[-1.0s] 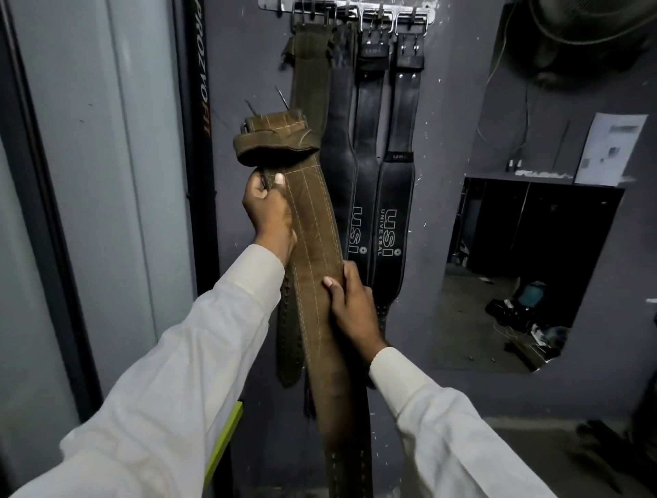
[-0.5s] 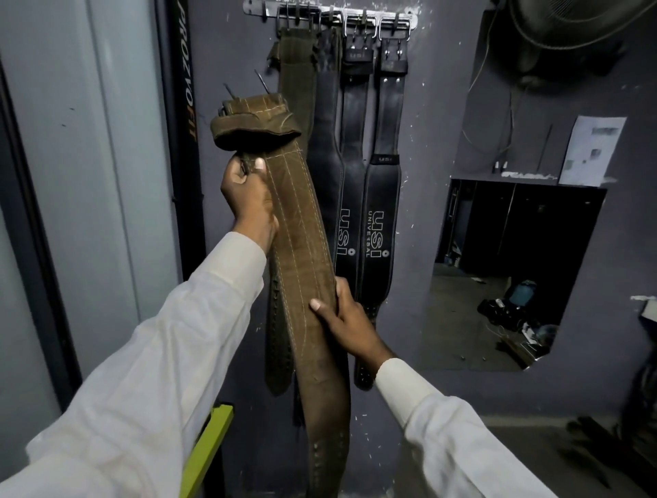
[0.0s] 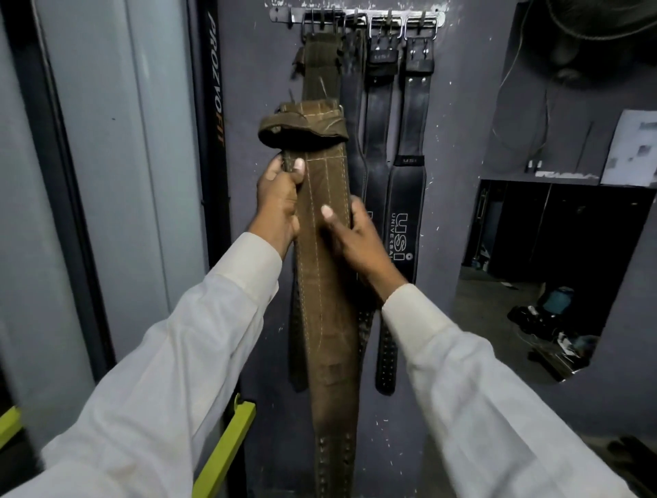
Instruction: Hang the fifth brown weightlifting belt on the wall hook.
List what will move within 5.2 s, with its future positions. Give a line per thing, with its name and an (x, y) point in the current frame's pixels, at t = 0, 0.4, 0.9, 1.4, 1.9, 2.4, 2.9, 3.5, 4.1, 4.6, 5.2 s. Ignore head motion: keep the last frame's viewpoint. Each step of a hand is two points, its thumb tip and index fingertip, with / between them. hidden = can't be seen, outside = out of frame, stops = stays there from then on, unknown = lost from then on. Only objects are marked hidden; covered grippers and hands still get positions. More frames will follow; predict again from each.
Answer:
brown leather weightlifting belt: (328, 293) (337, 296) (345, 298) (346, 291) (350, 291) (347, 291) (353, 295) (368, 334) (360, 343) (334, 330) (294, 242)
left hand: (305, 172)/(305, 153) (336, 224)/(338, 217) (343, 254)/(341, 241) (340, 285)/(340, 269) (351, 318)/(339, 287) (336, 324)/(334, 303) (337, 341)/(340, 329) (320, 211)/(335, 220) (323, 208)/(328, 206) (329, 209)/(321, 199) (282, 136)/(276, 122)
right hand: (324, 210)/(327, 200) (353, 182)/(365, 173) (376, 185)/(386, 175) (376, 179)/(388, 169) (379, 180)/(392, 170) (376, 178)/(390, 167) (380, 183)/(391, 173) (366, 226)/(371, 212) (374, 218)/(366, 211) (359, 214)/(355, 197) (305, 141)/(306, 127)

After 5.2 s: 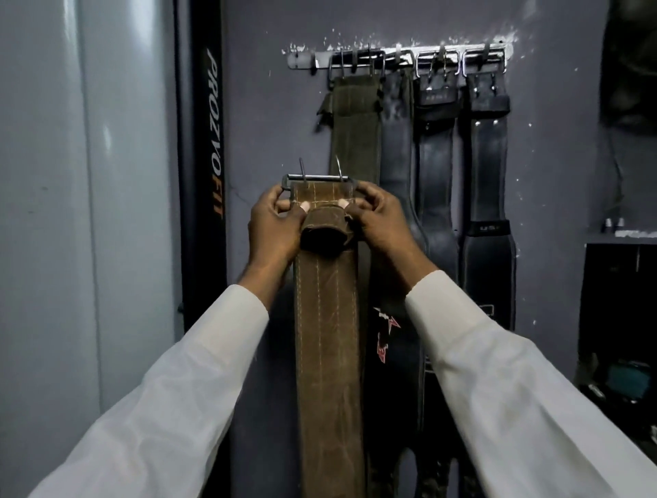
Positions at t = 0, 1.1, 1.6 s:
brown leather weightlifting belt: (328, 370) (312, 230) (310, 248)
left hand: (308, 201)/(298, 182) (295, 91)/(294, 79) (301, 153)/(288, 134)
right hand: (343, 206)/(343, 186) (319, 83)/(329, 78) (325, 150)/(324, 125)

